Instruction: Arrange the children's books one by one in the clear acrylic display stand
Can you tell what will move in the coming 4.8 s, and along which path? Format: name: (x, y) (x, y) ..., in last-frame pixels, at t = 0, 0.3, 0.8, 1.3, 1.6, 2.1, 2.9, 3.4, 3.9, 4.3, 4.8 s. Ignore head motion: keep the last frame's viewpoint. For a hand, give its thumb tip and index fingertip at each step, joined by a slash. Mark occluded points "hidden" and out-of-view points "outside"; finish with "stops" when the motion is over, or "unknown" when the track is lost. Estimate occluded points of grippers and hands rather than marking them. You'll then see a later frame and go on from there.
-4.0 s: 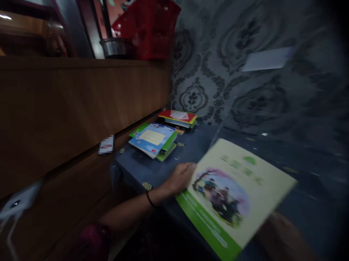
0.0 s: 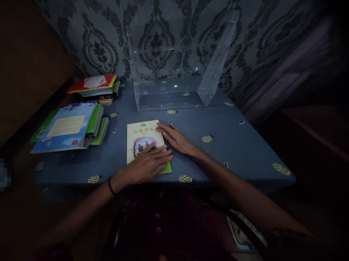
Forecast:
cream and green paperback children's book: (147, 146) (147, 146) (147, 146) (139, 142) (139, 135) (142, 134) (142, 135) (139, 137) (143, 140) (142, 139) (144, 137)
left hand: (165, 165)/(173, 157) (152, 189)/(167, 181) (132, 158)/(140, 146) (161, 137)/(153, 124) (155, 142)/(157, 130) (160, 134)/(156, 135) (160, 134)/(157, 134) (142, 134)/(144, 130) (128, 140)/(127, 135) (156, 166)/(147, 148) (151, 159)/(151, 156)
right hand: (162, 133)/(154, 124) (160, 136)/(153, 127) (159, 148)/(152, 140) (165, 118)/(159, 113) (169, 122)/(163, 121) (171, 121)/(164, 120) (176, 116)/(169, 114) (167, 129)/(165, 133) (165, 128)/(159, 126) (159, 136)/(153, 135) (156, 145)/(147, 144)

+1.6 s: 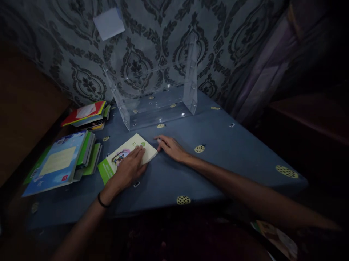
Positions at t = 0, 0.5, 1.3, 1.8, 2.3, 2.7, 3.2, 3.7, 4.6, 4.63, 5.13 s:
cream and green paperback children's book: (127, 159) (129, 159) (129, 159) (128, 161) (133, 162) (131, 163) (131, 161) (131, 162) (132, 163) (132, 162) (130, 158)
left hand: (146, 162)/(147, 150) (150, 153)/(146, 155) (149, 154)/(148, 153) (131, 156)/(135, 151) (119, 164)/(119, 159) (148, 191)/(137, 171) (140, 185)/(142, 180) (137, 181)/(139, 184) (120, 167)/(119, 157) (120, 166)/(118, 157) (117, 160)/(120, 155)
right hand: (156, 140)/(151, 139) (157, 139)/(152, 139) (161, 134)/(154, 133) (155, 147)/(155, 152) (153, 147)/(148, 145) (148, 156)/(142, 155) (144, 167)/(137, 167) (144, 166)/(138, 167) (144, 196)/(139, 199) (144, 195)/(140, 198) (138, 182)/(138, 185)

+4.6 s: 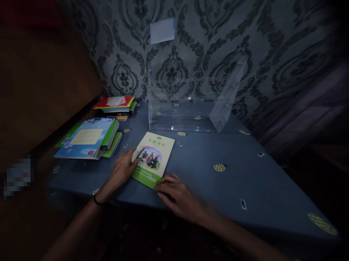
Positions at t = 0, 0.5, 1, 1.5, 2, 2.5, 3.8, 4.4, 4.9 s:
cream and green paperback children's book: (151, 158) (153, 153) (164, 151) (156, 160) (157, 157) (157, 157) (157, 157) (155, 153) (154, 149)
left hand: (137, 158)/(137, 149) (143, 151)/(143, 148) (134, 159)/(147, 156) (146, 166)/(156, 161) (141, 147)/(145, 141) (142, 147)/(146, 141) (164, 174)/(164, 165) unknown
right hand: (159, 191)/(153, 193) (158, 177)/(154, 181) unknown

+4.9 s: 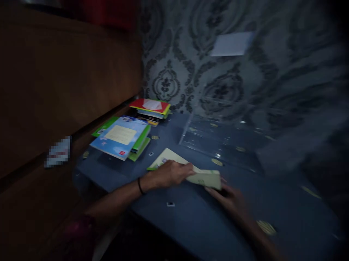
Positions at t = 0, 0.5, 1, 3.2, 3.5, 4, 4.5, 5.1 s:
cream and green paperback children's book: (184, 171) (203, 169) (186, 180) (188, 173) (218, 166) (223, 173) (223, 165) (221, 164)
left hand: (192, 174)/(189, 176) (201, 163)/(190, 169) (214, 158)/(195, 158) (192, 146)/(180, 151) (209, 142)/(199, 149) (216, 174)/(210, 172) (218, 175)/(211, 169) (219, 174)/(214, 167)
right hand: (207, 187)/(204, 184) (217, 185)/(212, 180) (237, 191)/(220, 189) (212, 184)/(229, 167) (233, 177)/(221, 170) (232, 183)/(220, 184) (237, 182)/(222, 174) (243, 180)/(223, 169)

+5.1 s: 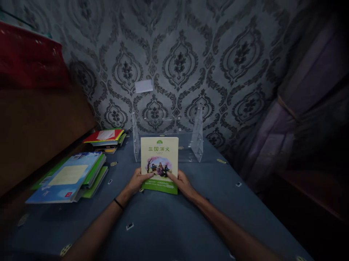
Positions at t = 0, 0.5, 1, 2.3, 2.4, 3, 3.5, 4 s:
cream and green paperback children's book: (159, 165) (163, 154) (167, 155) (169, 157) (169, 155) (169, 157) (174, 140) (186, 74)
left hand: (155, 174)/(156, 170) (154, 158)/(156, 160) (150, 139)/(156, 140) (162, 164)/(161, 160) (162, 162)/(162, 159) (161, 161)/(161, 161) (166, 148)/(166, 148) (176, 90)/(173, 91)
right hand: (167, 172)/(161, 169) (172, 162)/(168, 158) (179, 148)/(175, 148) (177, 162)/(174, 159) (177, 162)/(175, 159) (181, 159)/(175, 156) (186, 145)/(183, 148) (196, 82)/(197, 82)

